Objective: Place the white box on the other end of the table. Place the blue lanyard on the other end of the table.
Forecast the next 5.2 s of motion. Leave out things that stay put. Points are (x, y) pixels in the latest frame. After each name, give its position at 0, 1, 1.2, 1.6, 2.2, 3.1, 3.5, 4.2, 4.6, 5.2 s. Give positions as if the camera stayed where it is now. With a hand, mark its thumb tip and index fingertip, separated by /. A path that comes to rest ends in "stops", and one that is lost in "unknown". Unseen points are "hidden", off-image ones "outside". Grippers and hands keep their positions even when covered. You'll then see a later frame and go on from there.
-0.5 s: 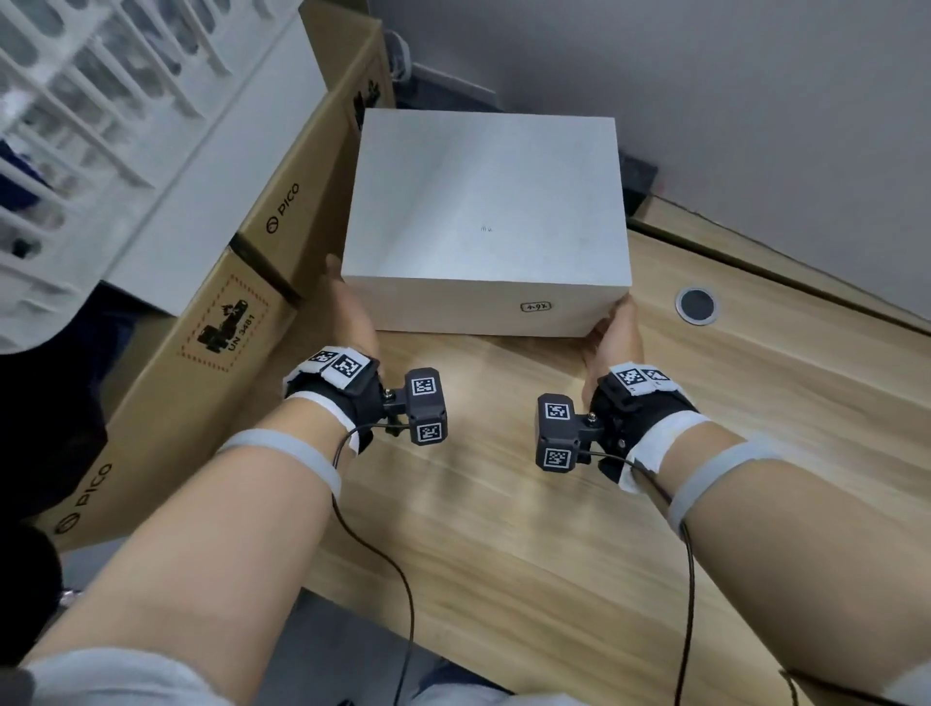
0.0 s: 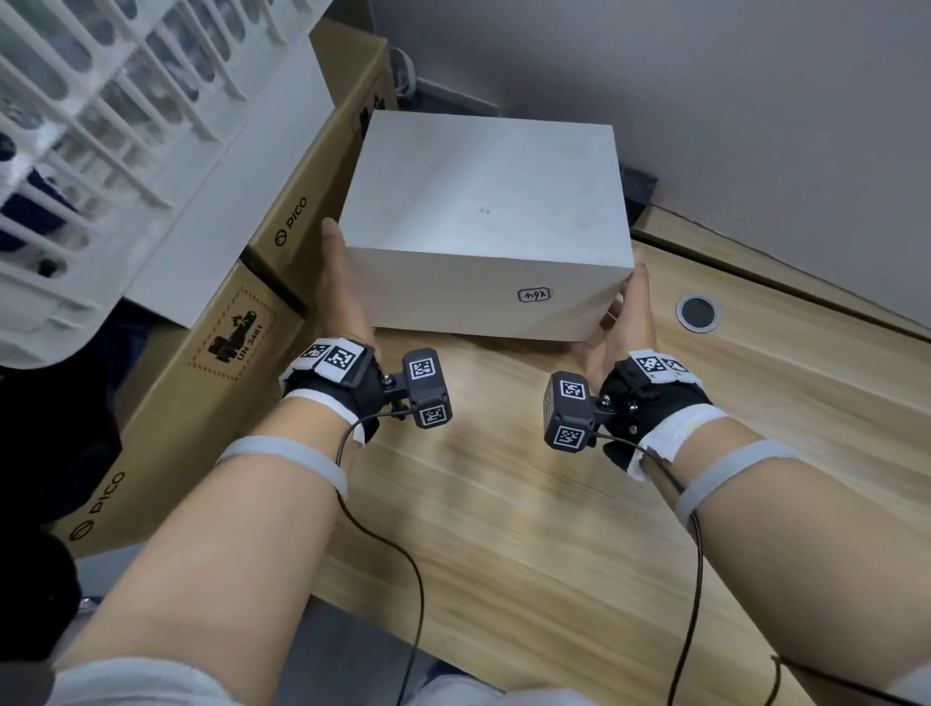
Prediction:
white box: (487, 227) (724, 360) outside outside outside outside outside stops
left hand: (329, 215)/(349, 248) (676, 371)/(665, 396) outside outside outside outside outside outside outside outside
right hand: (626, 252)/(594, 263) outside outside unknown

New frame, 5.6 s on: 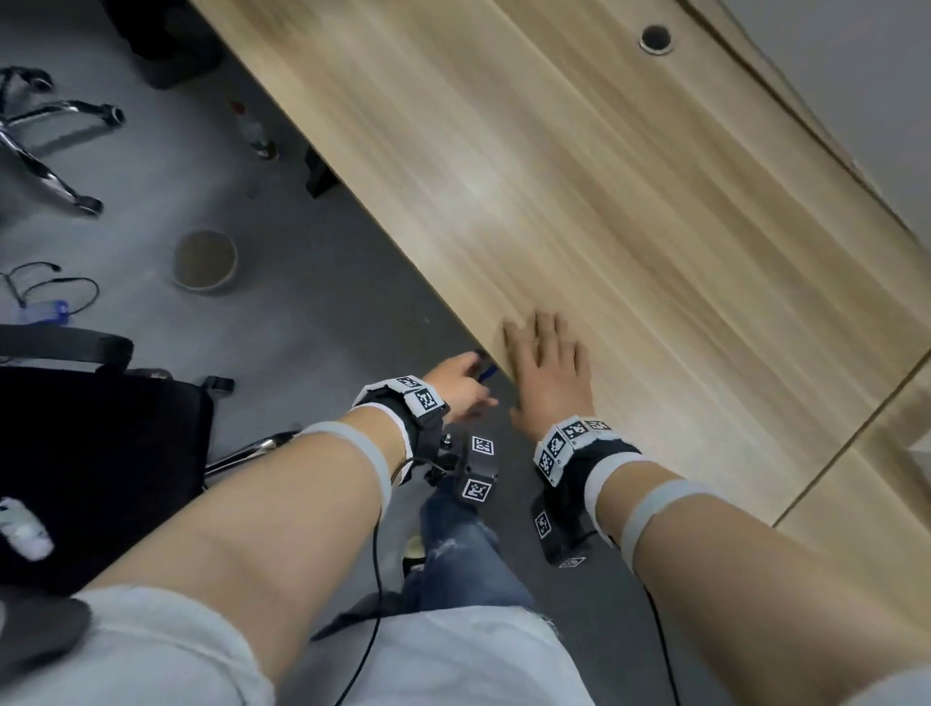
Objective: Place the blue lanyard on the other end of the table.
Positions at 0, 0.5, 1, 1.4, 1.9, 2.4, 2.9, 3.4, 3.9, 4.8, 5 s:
blue lanyard with badge holder: (487, 373) (481, 366) (391, 384) (291, 376) (268, 401) (336, 377) (561, 486) outside outside outside outside
left hand: (486, 395)/(493, 364) (467, 370)/(474, 383) (335, 407)/(336, 424) (145, 429)/(139, 445) (117, 399)/(107, 424) (179, 444)/(166, 474) (406, 614)/(481, 622) outside outside outside outside
right hand: (512, 403)/(516, 321) (524, 394)/(498, 309) (358, 436)/(339, 368) (315, 409)/(316, 422) (136, 379)/(169, 414) (202, 418)/(224, 434) (568, 676)/(549, 698) outside outside outside outside

